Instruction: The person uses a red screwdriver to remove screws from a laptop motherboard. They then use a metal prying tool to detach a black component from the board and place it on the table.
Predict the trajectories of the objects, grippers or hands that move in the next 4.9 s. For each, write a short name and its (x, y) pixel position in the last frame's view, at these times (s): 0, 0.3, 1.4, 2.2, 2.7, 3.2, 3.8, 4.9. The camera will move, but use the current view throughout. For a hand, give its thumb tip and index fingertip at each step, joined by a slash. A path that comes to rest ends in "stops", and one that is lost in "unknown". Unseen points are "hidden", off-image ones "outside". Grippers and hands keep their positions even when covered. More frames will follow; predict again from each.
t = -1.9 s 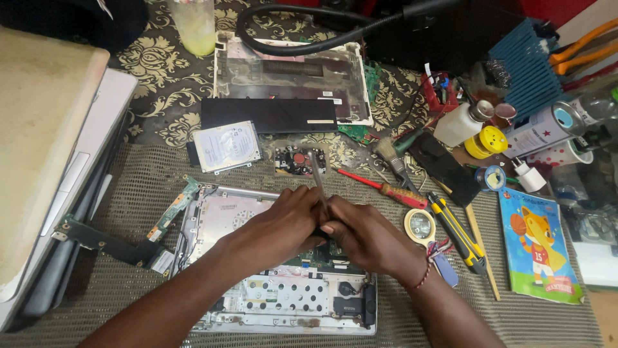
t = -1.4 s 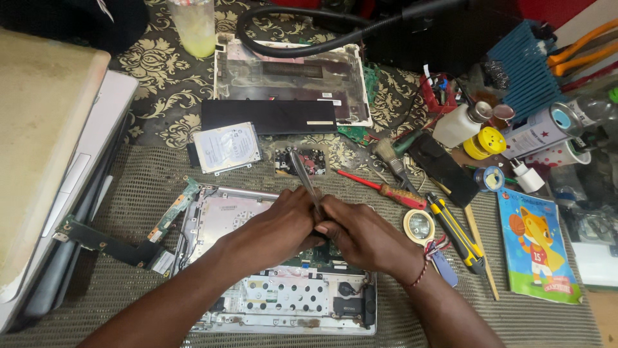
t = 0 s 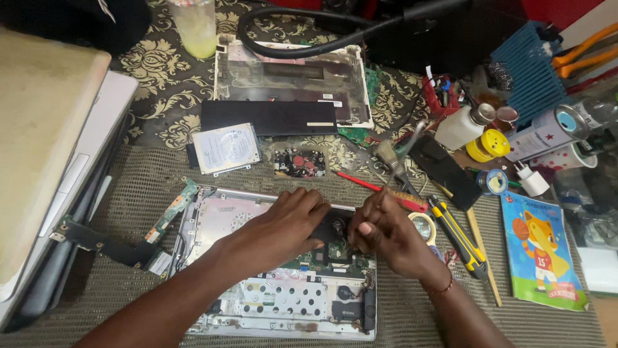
metal table knife (prying tool): (395, 171) (385, 169) (387, 177) (366, 179) (382, 175) (383, 176) (376, 176) (396, 193)
right hand: (361, 224)/(363, 216) (354, 224)/(354, 216) (353, 227)/(357, 223) (348, 227)/(349, 234) (352, 227)/(356, 222) (351, 228)/(355, 224) (349, 229)/(352, 228) (354, 236)/(361, 233)

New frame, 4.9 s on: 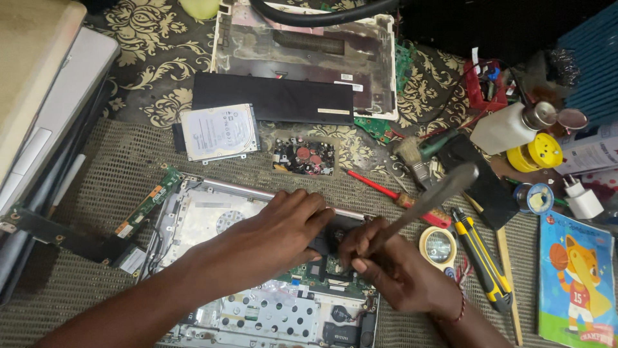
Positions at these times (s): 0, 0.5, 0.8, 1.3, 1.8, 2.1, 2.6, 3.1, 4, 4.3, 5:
metal table knife (prying tool): (415, 212) (368, 307) (386, 317) (360, 321) (362, 325) (361, 341) (360, 345) (356, 347) (373, 340) (492, 329) (428, 250)
left hand: (314, 264)/(330, 221) (316, 258)/(320, 235) (312, 261)/(328, 220) stops
right hand: (357, 259)/(366, 255) (380, 301)/(378, 311) (382, 334)/(370, 305) (353, 325)/(356, 300) (356, 321)/(360, 299) (353, 321)/(347, 307) (353, 318)/(345, 306) (351, 315)/(344, 308) (365, 322)/(366, 310) (449, 281)/(428, 310) (415, 243)/(427, 274)

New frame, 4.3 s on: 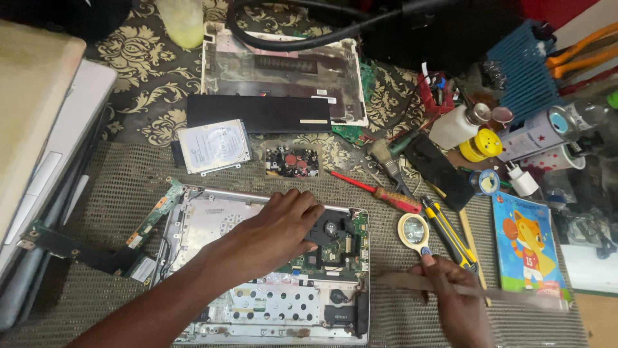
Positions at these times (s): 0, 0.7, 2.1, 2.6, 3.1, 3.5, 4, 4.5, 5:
metal table knife (prying tool): (464, 290) (406, 232) (357, 205) (356, 199) (357, 200) stops
black laptop cooling fan: (326, 227) (326, 227) (326, 227) (326, 227) (329, 224) (330, 224) (332, 222) (342, 222) (337, 225)
left hand: (312, 249)/(320, 213) (312, 250)/(322, 213) (317, 247)/(334, 212) (307, 250)/(324, 205) (336, 244)/(318, 217) (338, 219)/(318, 220) (344, 228)/(328, 218) (342, 221)/(336, 221) (339, 218)/(328, 227)
right hand: (426, 256)/(412, 285) (395, 228)/(407, 254) (361, 225)/(358, 224) (361, 223)/(360, 222) (361, 224)/(361, 230) (359, 224)/(352, 214) stops

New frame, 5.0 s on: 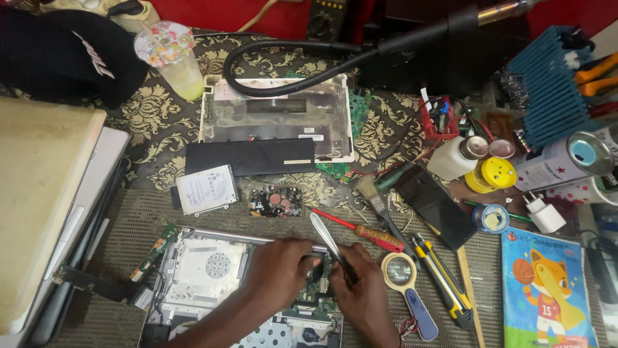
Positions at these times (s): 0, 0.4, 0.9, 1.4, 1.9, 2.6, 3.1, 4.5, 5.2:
metal table knife (prying tool): (332, 246) (331, 246) (330, 244) (332, 238) (337, 231) (340, 232) (372, 275) (379, 301) (379, 301)
black laptop cooling fan: (315, 265) (313, 265) (293, 248) (263, 259) (241, 207) (240, 229) (235, 226) (213, 246) (194, 264)
left hand: (315, 259)/(304, 268) (315, 259)/(301, 270) (304, 246)/(290, 251) (283, 244)/(291, 245) (248, 193)/(254, 198) (259, 211)/(276, 209) (241, 200)/(273, 214) (221, 269)/(252, 225) (210, 292)/(237, 233)
right hand: (337, 268)/(329, 260) (339, 267)/(331, 261) (338, 267)/(332, 260) (337, 257)/(331, 261) (342, 253)/(330, 245) (349, 255)/(345, 231) (379, 323)/(382, 280) (434, 299)/(428, 303) (403, 248)/(409, 240)

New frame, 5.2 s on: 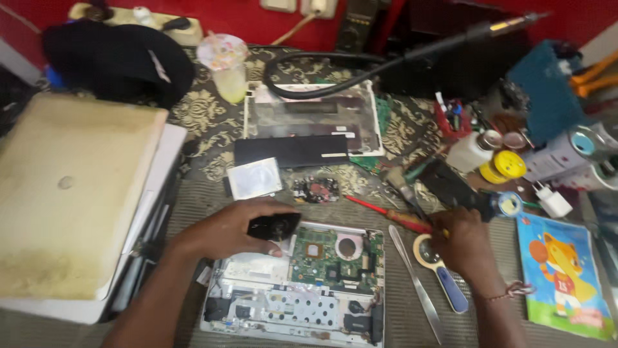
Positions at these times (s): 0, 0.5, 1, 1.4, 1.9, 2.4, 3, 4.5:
black laptop cooling fan: (274, 226) (290, 206) (292, 224) (293, 225) (291, 223) (291, 222) (290, 221) (275, 189)
paintbrush with dark handle: (407, 194) (410, 196) (423, 187) (390, 219) (378, 216) (354, 226) (360, 233) (441, 216)
left hand: (279, 257)/(296, 208) (297, 221)/(315, 192) (292, 242)/(309, 213) (292, 244)/(314, 213) (295, 241)/(313, 212) (299, 239)/(316, 205) (300, 239)/(314, 197) (269, 205)/(278, 170)
right hand: (428, 232)/(433, 225) (436, 231)/(444, 214) (446, 222)/(459, 212) (422, 211)/(420, 215) (398, 217)/(400, 217) (404, 241)/(401, 233) (406, 238)/(403, 237) (456, 250)/(460, 238)

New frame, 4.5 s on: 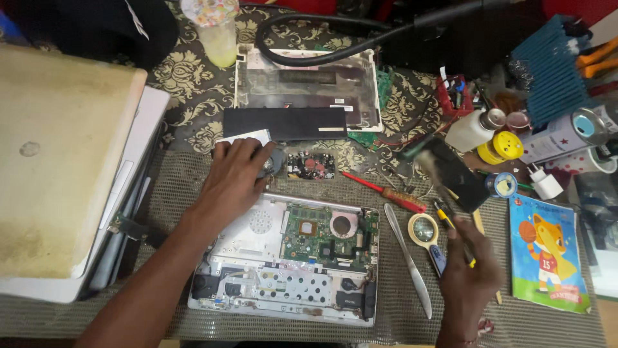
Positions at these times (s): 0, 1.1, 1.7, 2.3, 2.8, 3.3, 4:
black laptop cooling fan: (269, 163) (257, 169) stops
paintbrush with dark handle: (442, 196) (428, 194) stops
left hand: (263, 181)/(273, 144) (270, 220)/(274, 188) unknown
right hand: (454, 232)/(459, 220) (368, 225)/(373, 220) stops

